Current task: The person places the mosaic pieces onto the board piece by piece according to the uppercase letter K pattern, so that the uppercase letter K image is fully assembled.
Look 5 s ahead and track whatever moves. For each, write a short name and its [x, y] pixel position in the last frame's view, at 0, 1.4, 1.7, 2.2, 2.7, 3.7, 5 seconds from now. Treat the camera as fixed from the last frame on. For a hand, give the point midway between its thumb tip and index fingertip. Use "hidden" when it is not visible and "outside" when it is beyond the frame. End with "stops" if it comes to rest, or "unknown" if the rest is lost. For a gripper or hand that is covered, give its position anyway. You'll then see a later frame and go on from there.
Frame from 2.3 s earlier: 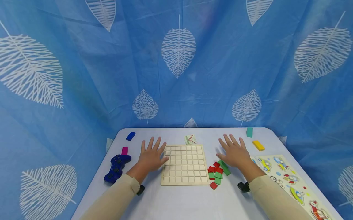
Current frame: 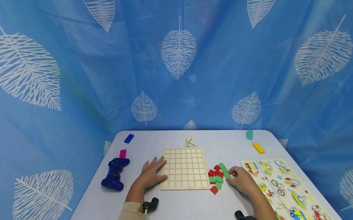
green square mosaic tile: [227, 175] [208, 159] [199, 154] [190, 149] [180, 148] [173, 151] [172, 151]
right hand: [229, 178] [210, 160] [201, 155] [192, 149] [181, 149] [174, 151] [198, 150]

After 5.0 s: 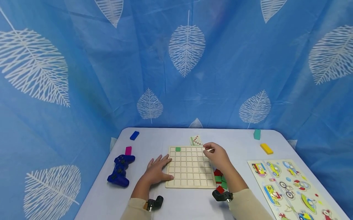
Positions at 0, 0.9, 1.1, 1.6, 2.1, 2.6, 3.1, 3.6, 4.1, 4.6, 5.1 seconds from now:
green square mosaic tile: [230, 169] [230, 169] [230, 169] [230, 169] [231, 170] [228, 166] [212, 157] [197, 152] [185, 151] [178, 152] [178, 153]
right hand: [204, 149] [232, 170] [232, 172] [232, 171] [233, 172] [229, 167] [213, 158] [198, 154] [185, 152] [179, 153] [179, 154]

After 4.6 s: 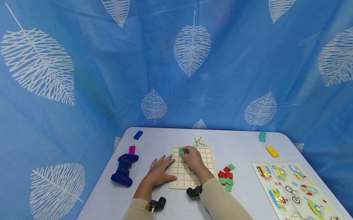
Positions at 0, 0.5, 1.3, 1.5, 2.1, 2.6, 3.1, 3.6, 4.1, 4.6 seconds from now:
right hand: [182, 153] [183, 154] [183, 154] [187, 154] [204, 157] [224, 160] [235, 167] stops

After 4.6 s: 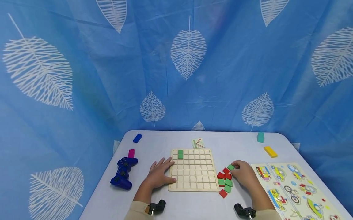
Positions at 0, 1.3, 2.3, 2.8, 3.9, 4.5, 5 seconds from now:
green square mosaic tile: [231, 167] [202, 158] [182, 159] stops
right hand: [233, 169] [204, 159] [184, 161] [182, 162] [186, 162] [210, 166] [228, 177]

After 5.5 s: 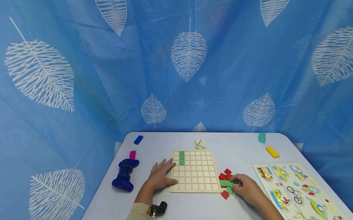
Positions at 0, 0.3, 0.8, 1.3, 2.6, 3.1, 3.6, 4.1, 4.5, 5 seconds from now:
green square mosaic tile: [230, 183] [230, 183] [230, 182] [228, 179] [189, 166] [182, 166] stops
right hand: [233, 186] [232, 186] [233, 186] [230, 182] [190, 168] [184, 168] [183, 169] [183, 168] [183, 169] [191, 171]

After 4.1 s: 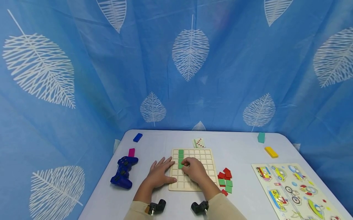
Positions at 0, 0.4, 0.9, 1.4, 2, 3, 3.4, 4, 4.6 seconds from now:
green square mosaic tile: [228, 189] [228, 189] [228, 189] [228, 189] [228, 189] [233, 186] [233, 187] [235, 187] [235, 185]
right hand: [183, 167] [183, 168] [190, 170] [210, 173] [227, 181] [234, 182] [234, 186] [233, 190] [235, 187]

